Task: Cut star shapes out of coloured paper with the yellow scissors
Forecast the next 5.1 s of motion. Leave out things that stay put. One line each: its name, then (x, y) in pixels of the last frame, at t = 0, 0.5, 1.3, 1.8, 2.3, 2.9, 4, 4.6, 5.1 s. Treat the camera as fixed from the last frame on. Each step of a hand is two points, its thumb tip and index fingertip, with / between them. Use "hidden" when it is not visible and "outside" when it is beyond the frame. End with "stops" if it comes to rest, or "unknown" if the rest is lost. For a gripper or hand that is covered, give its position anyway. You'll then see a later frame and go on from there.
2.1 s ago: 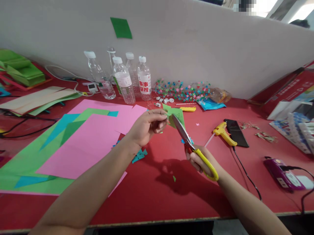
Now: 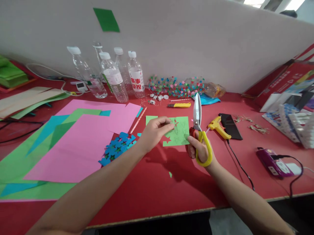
yellow-handled scissors: (198, 129) (213, 122) (215, 122) (204, 125) (204, 128) (197, 131) (187, 140) stops
green paper with star cutouts: (176, 131) (193, 120) (191, 120) (187, 124) (178, 127) (176, 121) (159, 100) stops
small green paper star: (173, 123) (182, 135) hidden hidden hidden (184, 137) hidden hidden hidden
left hand: (175, 125)/(172, 130) (180, 136)/(176, 140) (185, 142)/(184, 131) (186, 129)/(182, 132) (183, 136)/(183, 138) (180, 130)/(179, 135) (166, 113)/(166, 118) (164, 113)/(164, 117) (164, 113)/(163, 116)
right hand: (186, 136)/(194, 150) (200, 124)/(205, 133) (202, 124)/(205, 132) (193, 128)/(199, 139) (190, 130)/(194, 140) (186, 134)/(192, 145) (180, 144)/(187, 151) stops

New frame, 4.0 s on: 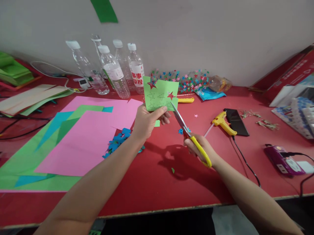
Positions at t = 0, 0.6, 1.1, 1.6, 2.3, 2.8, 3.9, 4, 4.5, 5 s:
green paper with star cutouts: (160, 95) (161, 94) (161, 93) (160, 94) (160, 95) (159, 100) (160, 103) (160, 103) (164, 95) (170, 91)
left hand: (167, 108)/(167, 113) (166, 108)/(165, 112) (165, 108)/(165, 111) (165, 108)/(164, 113) (164, 106)/(164, 111) (170, 109)/(171, 117) (172, 112)/(172, 121) (172, 112)/(172, 120) (165, 106)/(165, 114) (166, 105)/(163, 109)

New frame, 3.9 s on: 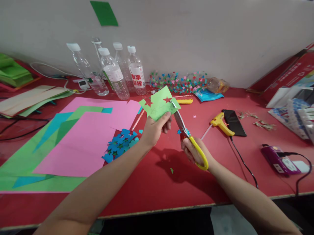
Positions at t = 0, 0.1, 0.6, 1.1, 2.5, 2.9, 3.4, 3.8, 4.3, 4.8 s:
green paper with star cutouts: (159, 104) (159, 104) (163, 96) (168, 93) (171, 96) (172, 98) (173, 100) (171, 99) (172, 100) (166, 93)
left hand: (171, 113)/(171, 121) (170, 112)/(170, 121) (164, 107)/(164, 115) (164, 106)/(162, 110) (164, 106)/(162, 111) (165, 108)/(163, 113) (166, 109)/(163, 115) (167, 109)/(164, 115) (164, 109)/(161, 114) (168, 108)/(167, 114)

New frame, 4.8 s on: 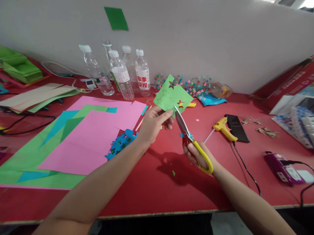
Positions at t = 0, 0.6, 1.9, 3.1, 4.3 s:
green paper with star cutouts: (172, 96) (171, 98) (181, 101) (180, 111) (179, 114)
left hand: (174, 111)/(172, 117) (174, 112)/(173, 116) (172, 109)/(172, 113) (169, 110)/(167, 115) (168, 113)/(164, 118)
right hand: (185, 143)/(188, 153) (183, 144)/(188, 153) (183, 144)/(189, 153) (188, 146)/(194, 153) (185, 146)/(192, 154)

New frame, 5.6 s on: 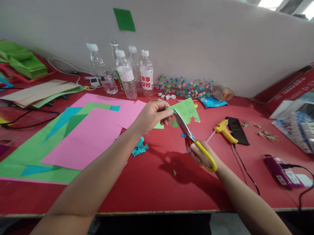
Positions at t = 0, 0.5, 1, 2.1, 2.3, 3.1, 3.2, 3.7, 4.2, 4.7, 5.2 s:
green paper with star cutouts: (185, 112) (186, 105) (188, 109) (187, 104) (188, 105) (181, 114) stops

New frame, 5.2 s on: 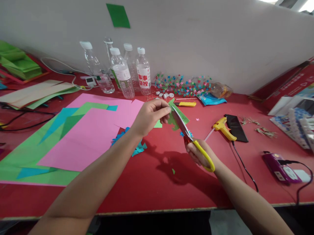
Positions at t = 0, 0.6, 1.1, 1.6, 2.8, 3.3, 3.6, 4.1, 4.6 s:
green paper with star cutouts: (178, 115) (183, 116) (184, 115) (185, 117) (175, 114) (169, 110) (168, 109) (165, 112) (166, 109)
left hand: (171, 109)/(170, 113) (173, 110)/(171, 113) (174, 110)/(172, 113) (176, 112)/(174, 114) (171, 108)/(170, 110) (167, 105)/(166, 107) stops

